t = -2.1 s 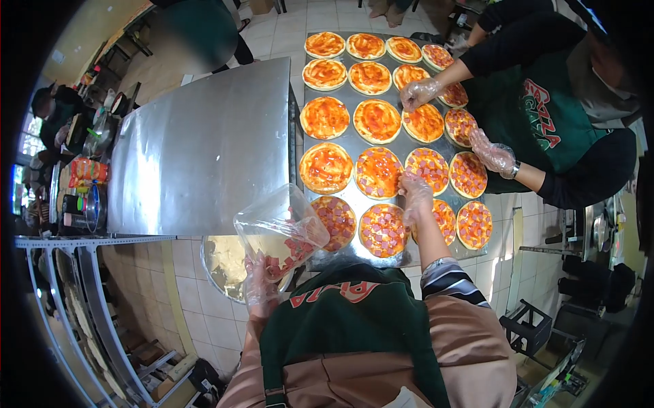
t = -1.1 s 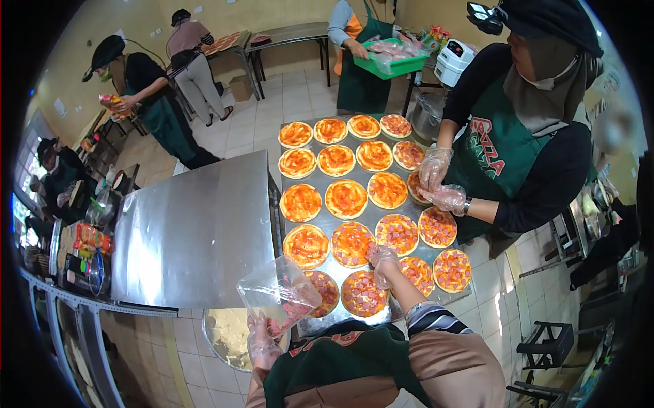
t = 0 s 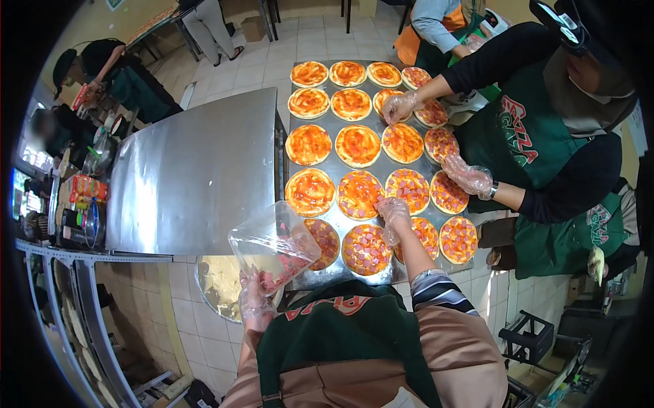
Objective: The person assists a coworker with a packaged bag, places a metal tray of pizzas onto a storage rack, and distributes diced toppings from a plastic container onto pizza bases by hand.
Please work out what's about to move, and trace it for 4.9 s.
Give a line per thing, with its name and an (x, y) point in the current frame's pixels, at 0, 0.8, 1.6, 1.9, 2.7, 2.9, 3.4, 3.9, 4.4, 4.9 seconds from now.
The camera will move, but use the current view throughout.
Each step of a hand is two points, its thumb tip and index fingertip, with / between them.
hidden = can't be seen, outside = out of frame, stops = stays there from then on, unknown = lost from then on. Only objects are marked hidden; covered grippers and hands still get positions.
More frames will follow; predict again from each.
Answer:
clear plastic container of diced meat: (274, 245) (270, 247) (255, 257) (254, 252) (248, 254) (245, 257) (244, 255) (244, 259) (245, 260) (249, 255)
left hand: (254, 272)/(253, 266) (250, 272)/(251, 267) (238, 280)/(238, 275) (237, 278)/(236, 271) (231, 281)/(229, 275) (230, 283)/(229, 278) (228, 281)/(226, 274) (229, 283)/(228, 277) (230, 284)/(228, 280) (243, 290)/(235, 275)
right hand: (378, 207)/(383, 207) (380, 207)/(383, 209) (358, 198)/(360, 197) (369, 195)/(367, 188) (351, 190)/(351, 191) (348, 186)/(347, 189) (355, 183)/(356, 183) (355, 182)/(356, 182) (353, 177)/(354, 178) (375, 178)/(377, 173)

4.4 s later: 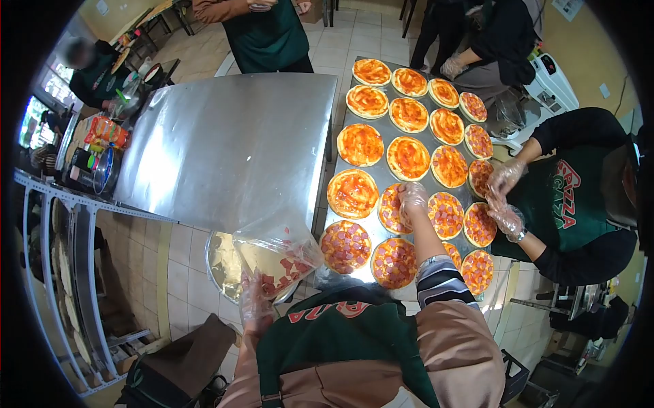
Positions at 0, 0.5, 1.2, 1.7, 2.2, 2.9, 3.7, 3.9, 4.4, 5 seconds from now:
clear plastic container of diced meat: (277, 252) (282, 247) (276, 259) (355, 239) (404, 253) (426, 250) (413, 234) (406, 234) (300, 239) (270, 242)
left hand: (257, 275)/(252, 268) (268, 282)/(263, 265) (254, 282)/(254, 276) (334, 279)/(324, 248) (385, 273)/(379, 239) (407, 275)/(389, 251) (399, 277)/(394, 251) (393, 253)/(375, 238) (281, 261)/(280, 258) (251, 268)/(251, 262)
right hand: (402, 190)/(402, 191) (421, 197)/(423, 191) (411, 189)/(413, 190) (374, 262)/(368, 257) (391, 279)/(389, 269) (401, 287)/(402, 277) (425, 251)/(416, 238) (422, 250)/(416, 237) (422, 222)/(420, 219) (410, 211)/(408, 208)

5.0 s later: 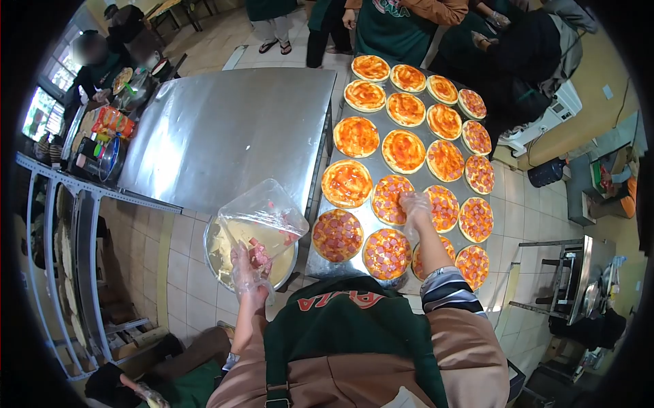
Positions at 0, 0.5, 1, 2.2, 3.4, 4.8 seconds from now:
clear plastic container of diced meat: (262, 224) (334, 216) (341, 214) (343, 226) (299, 242) (297, 243)
left hand: (241, 248)/(243, 243) (316, 231)/(299, 218) (324, 230)/(320, 219) (322, 238)/(306, 225) (279, 263)/(277, 259) (278, 266)/(277, 261)
right hand: (403, 202)/(401, 199) (343, 232)/(335, 224) (339, 237)/(333, 227) (398, 214)/(399, 206) (410, 204)/(410, 201) (420, 197)/(415, 191)

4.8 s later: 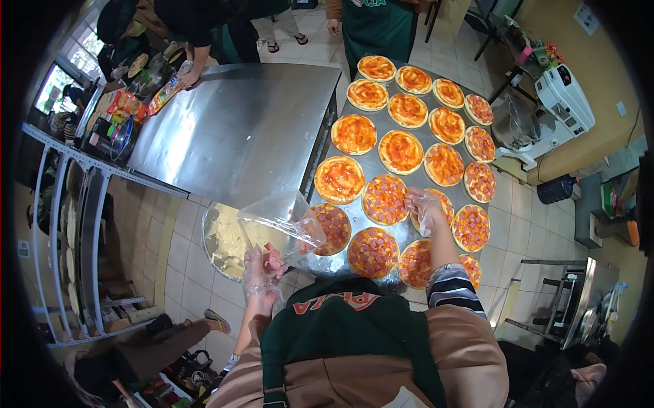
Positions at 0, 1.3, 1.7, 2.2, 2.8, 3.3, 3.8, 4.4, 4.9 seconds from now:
clear plastic container of diced meat: (279, 231) (276, 229) (275, 228) (261, 231) (258, 224) (263, 218) (263, 217) (268, 220) (358, 237)
left hand: (257, 250)/(259, 246) (255, 251)/(259, 248) (252, 247)/(256, 245) (240, 248)/(243, 247) (236, 241)/(237, 238) (241, 234)/(242, 232) (240, 233)/(242, 231) (245, 235)/(245, 231) (333, 250)/(327, 228)
right hand: (411, 199)/(408, 192) (409, 197)/(407, 189) (397, 195)/(396, 192) (384, 195)/(383, 196) (396, 188)/(400, 190) (408, 198)/(408, 193) (399, 201)/(399, 197) (388, 196)/(388, 194) (322, 267)/(319, 254)

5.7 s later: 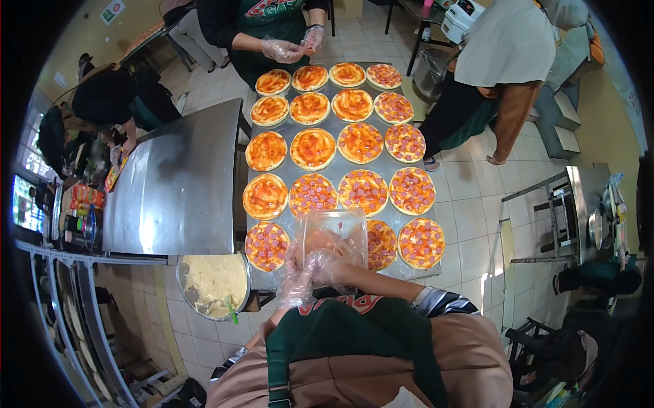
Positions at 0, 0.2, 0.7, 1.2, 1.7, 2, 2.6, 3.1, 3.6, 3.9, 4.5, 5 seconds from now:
clear plastic container of diced meat: (333, 242) (327, 244) (307, 246) (311, 245) (316, 244) (334, 249) (330, 251) (319, 253) (249, 242) (203, 241) (191, 248) (194, 246)
handful of diced pink meat: hidden hidden hidden hidden hidden hidden hidden hidden (248, 242) (283, 216) (283, 208) (285, 206)
left hand: (312, 257)/(294, 243) (308, 260)/(291, 252) (288, 264)/(275, 260) (292, 263)/(281, 260) (297, 261)/(285, 255) (314, 265)/(298, 252) (307, 264)/(294, 257) (295, 266)/(282, 257) (232, 256)/(227, 250) (187, 257)/(189, 257) (176, 264)/(177, 265) (179, 266)/(180, 267)
right hand: (305, 278)/(305, 273) (313, 274)/(310, 270) (310, 259)/(306, 253) (315, 267)/(311, 263) (315, 261)/(307, 255) (313, 279)/(310, 273) (318, 286)/(322, 288) (299, 289)/(303, 286) (249, 248)/(245, 246) (279, 216)/(279, 212) (280, 209)/(280, 204) (282, 206)/(284, 201)

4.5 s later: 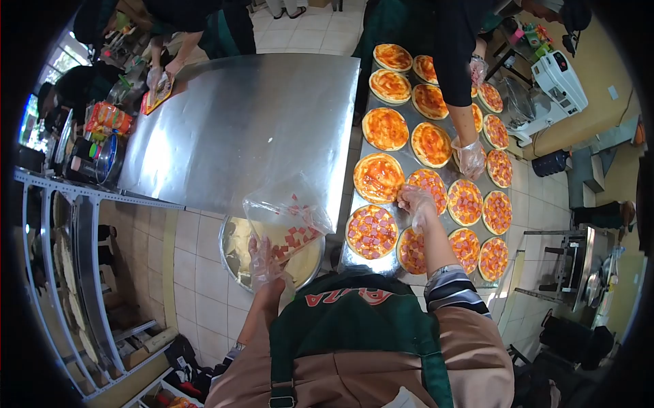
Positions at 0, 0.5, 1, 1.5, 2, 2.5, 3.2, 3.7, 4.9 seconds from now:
handful of diced pink meat: (403, 198) (405, 196) (401, 190) (409, 184) (408, 177) (402, 179) (403, 166) (402, 169) (398, 155)
left hand: (264, 239)/(253, 236) (268, 241)/(257, 239) (266, 246)/(257, 244) (267, 244)/(257, 240) (263, 245)/(255, 241) (263, 247)/(255, 242) (269, 254)/(256, 243) (265, 251)/(253, 243) (263, 248)/(252, 243)
right hand: (401, 198)/(400, 193) (404, 196)/(403, 190) (402, 190)/(404, 190) (407, 183)/(404, 178) (408, 179)/(406, 175) (402, 178)/(401, 180) (406, 167)/(402, 160) (401, 164)/(398, 162) (400, 149)/(396, 145)

